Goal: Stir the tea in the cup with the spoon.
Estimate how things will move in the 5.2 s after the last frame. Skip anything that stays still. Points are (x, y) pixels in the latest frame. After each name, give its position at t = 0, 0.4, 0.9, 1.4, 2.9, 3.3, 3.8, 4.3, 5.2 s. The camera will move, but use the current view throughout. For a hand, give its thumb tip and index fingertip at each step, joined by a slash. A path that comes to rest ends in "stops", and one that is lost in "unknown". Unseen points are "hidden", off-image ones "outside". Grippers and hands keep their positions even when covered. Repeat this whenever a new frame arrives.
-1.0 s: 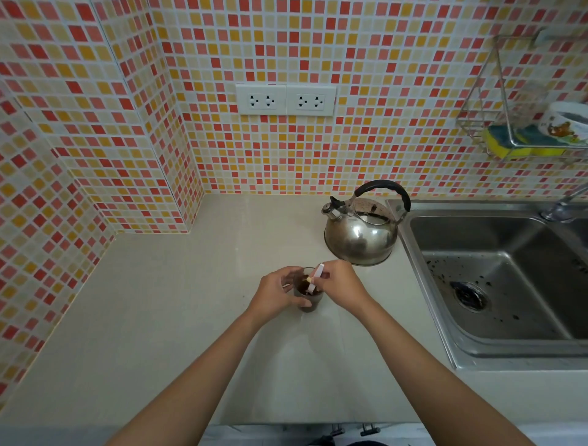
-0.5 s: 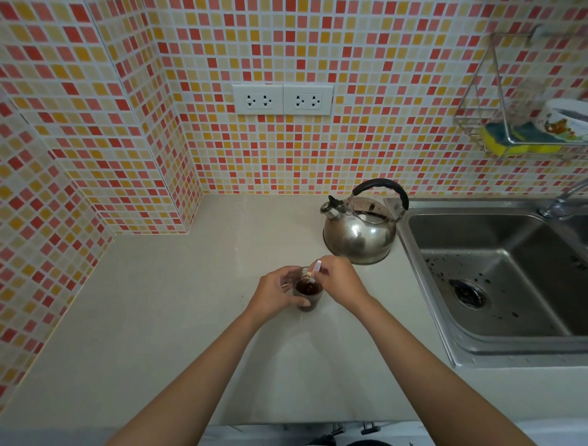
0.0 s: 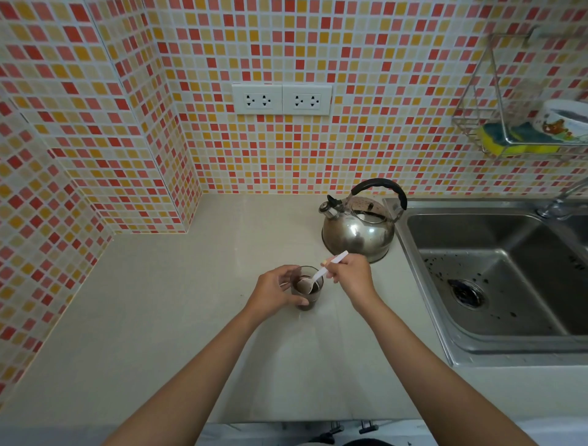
right hand: (327, 265)/(324, 267) (316, 274)/(310, 277) (310, 274)/(307, 277) (313, 272)/(315, 280) (318, 269)/(315, 277) (331, 263)/(325, 263) (315, 277)/(314, 283) (314, 267)/(312, 271) (321, 276)/(322, 288)

